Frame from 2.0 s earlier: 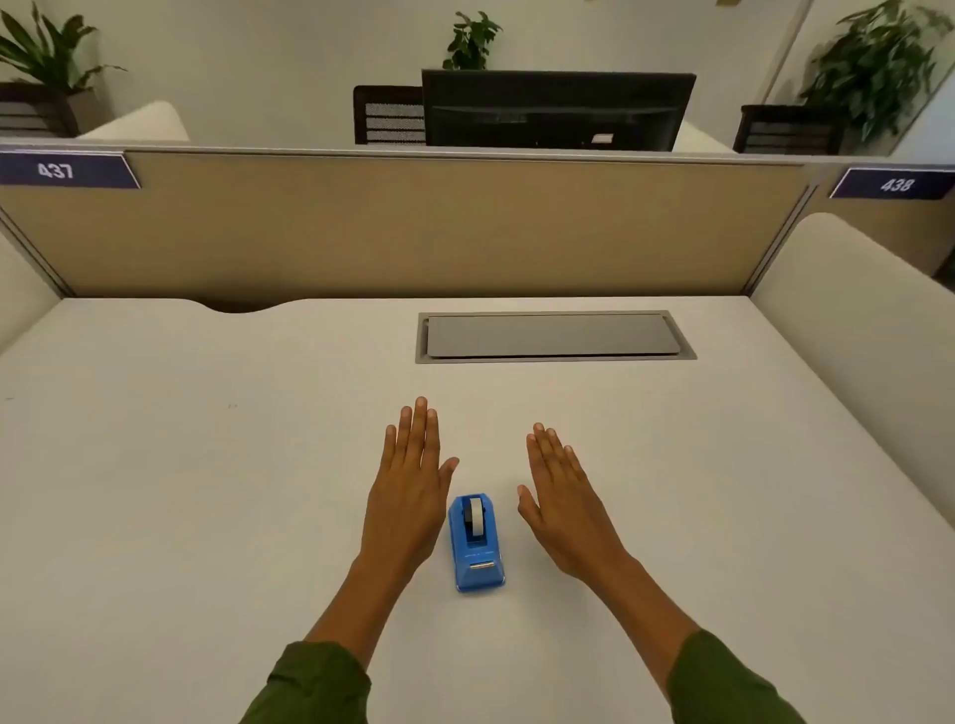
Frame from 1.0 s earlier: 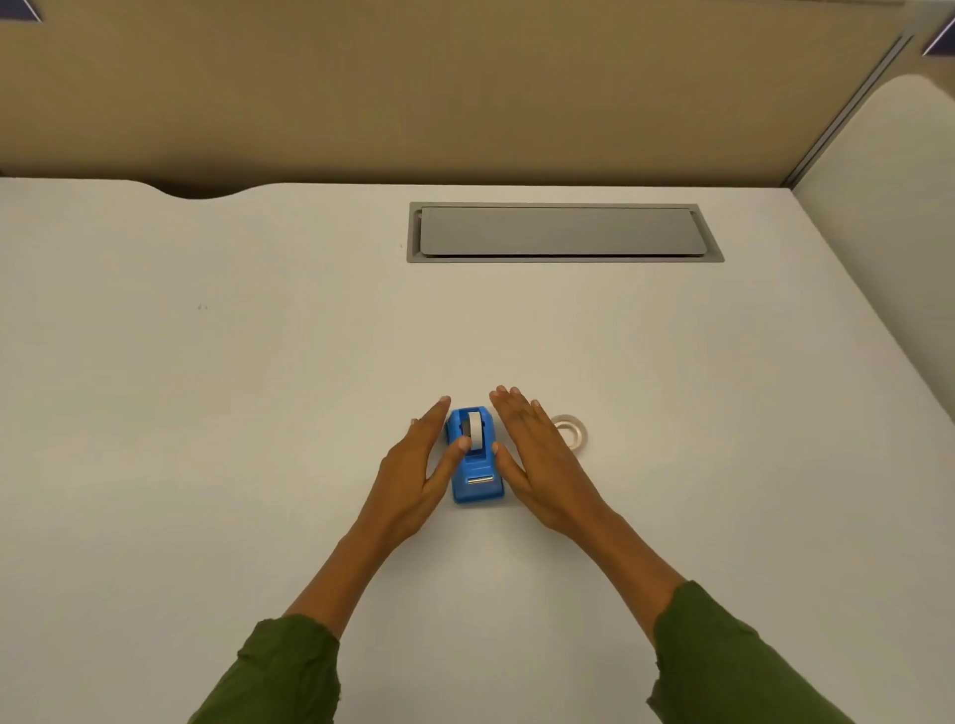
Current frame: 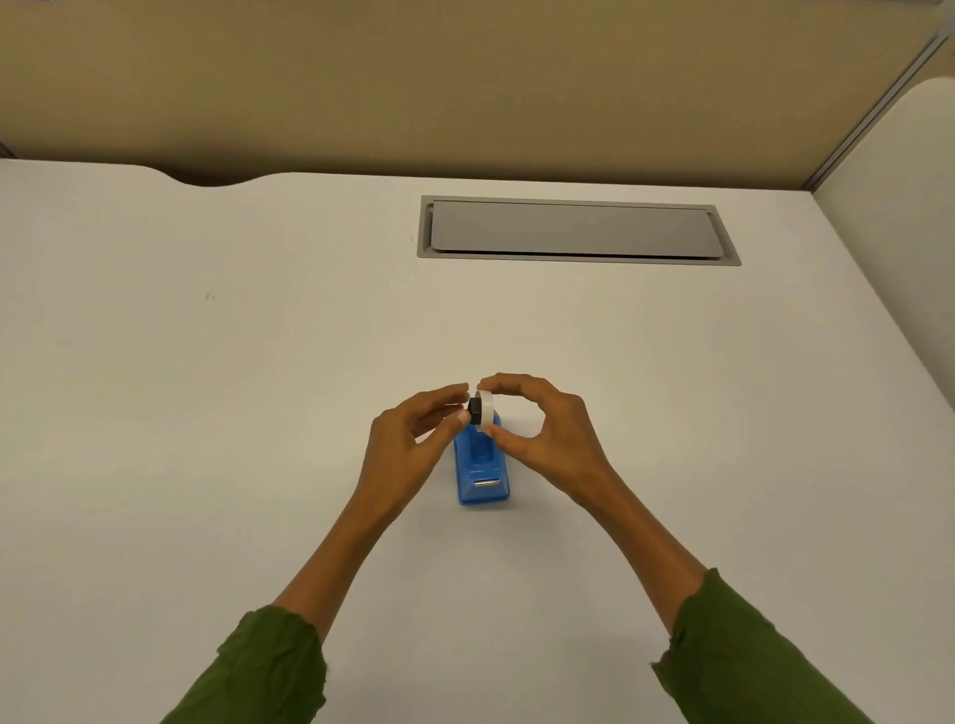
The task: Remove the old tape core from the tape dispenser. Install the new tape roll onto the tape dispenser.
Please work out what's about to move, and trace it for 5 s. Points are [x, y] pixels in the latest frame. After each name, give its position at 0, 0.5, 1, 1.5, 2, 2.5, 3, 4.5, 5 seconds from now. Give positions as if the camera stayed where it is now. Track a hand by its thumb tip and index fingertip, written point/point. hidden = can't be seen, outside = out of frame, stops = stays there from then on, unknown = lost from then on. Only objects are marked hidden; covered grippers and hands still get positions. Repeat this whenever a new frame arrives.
white empty tape core: [486, 409] [494, 402] [491, 388] [479, 358] stops
black dispenser spindle: [475, 409] [482, 398] [471, 397] [463, 394] [470, 398] [489, 410] [508, 420] [472, 422] [472, 428]
clear tape roll: [580, 436] [580, 436] [580, 436] [580, 436] [580, 436] [577, 441] [525, 417] [480, 421] [480, 428]
left hand: [464, 412]/[464, 384] [480, 408]/[478, 388] [460, 392]/[466, 388] [451, 391]/[454, 379] [462, 400]/[461, 386] [480, 414]/[480, 397] [497, 423]/[495, 405] [467, 431]/[457, 400] [469, 437]/[451, 404]
right hand: [484, 428]/[484, 384] [488, 420]/[485, 379] [489, 405]/[484, 364] [474, 372]/[483, 330] [537, 421]/[542, 376] [574, 463]/[557, 417] [526, 447]/[524, 387] [474, 441]/[477, 390] [475, 445]/[476, 397]

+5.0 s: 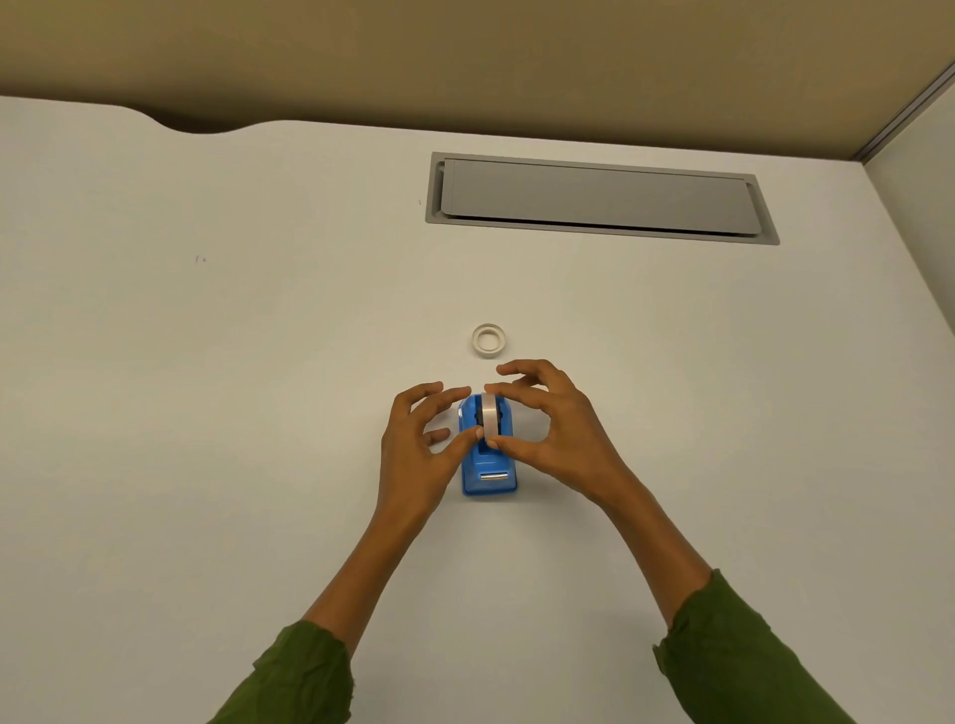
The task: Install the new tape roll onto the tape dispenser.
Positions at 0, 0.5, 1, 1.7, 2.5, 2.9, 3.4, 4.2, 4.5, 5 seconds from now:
left hand: [476, 427]/[459, 389] [479, 444]/[468, 389] [494, 438]/[479, 388] stops
right hand: [483, 436]/[486, 383] [484, 435]/[488, 378] [484, 431]/[486, 390] [484, 404]/[485, 390] [490, 407]/[492, 390] [491, 406]/[488, 388] [491, 397]/[489, 390] [492, 404]/[491, 391] [494, 394]/[495, 386] [501, 425]/[497, 411]

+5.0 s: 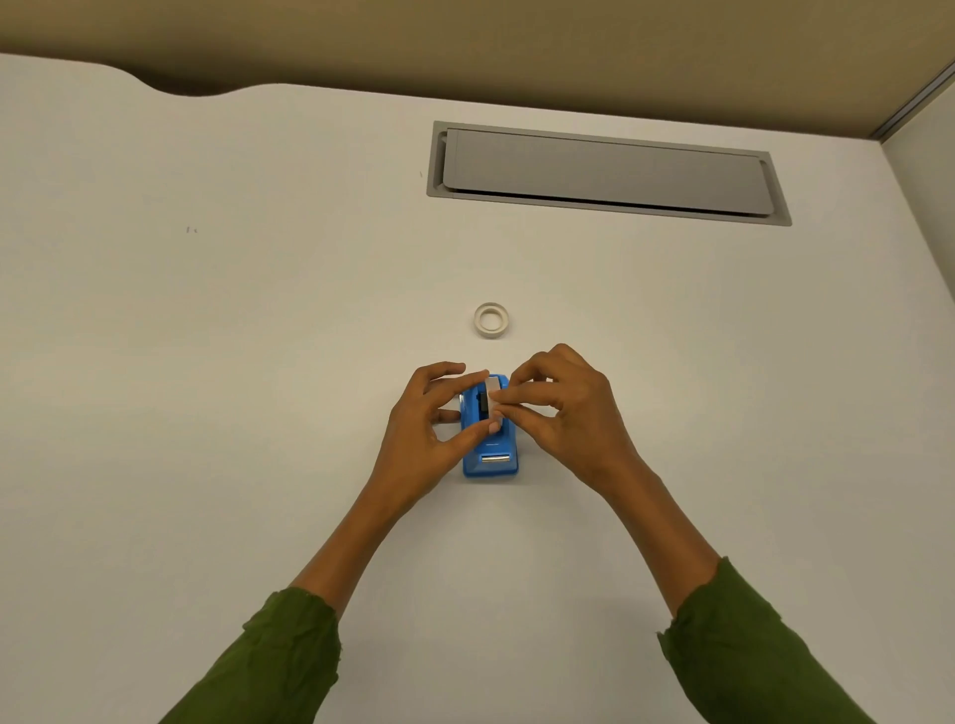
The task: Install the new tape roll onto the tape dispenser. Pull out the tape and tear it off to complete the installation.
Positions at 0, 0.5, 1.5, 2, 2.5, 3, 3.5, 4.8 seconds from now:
left hand: [494, 421]/[479, 373] [504, 444]/[477, 365] [503, 470]/[478, 373] stops
right hand: [503, 406]/[499, 392] [501, 401]/[503, 393] [504, 434]/[506, 437] [499, 461]/[511, 451] [495, 464]/[504, 454] [523, 465]/[504, 453] [521, 475]/[520, 465] [502, 468]/[498, 463]

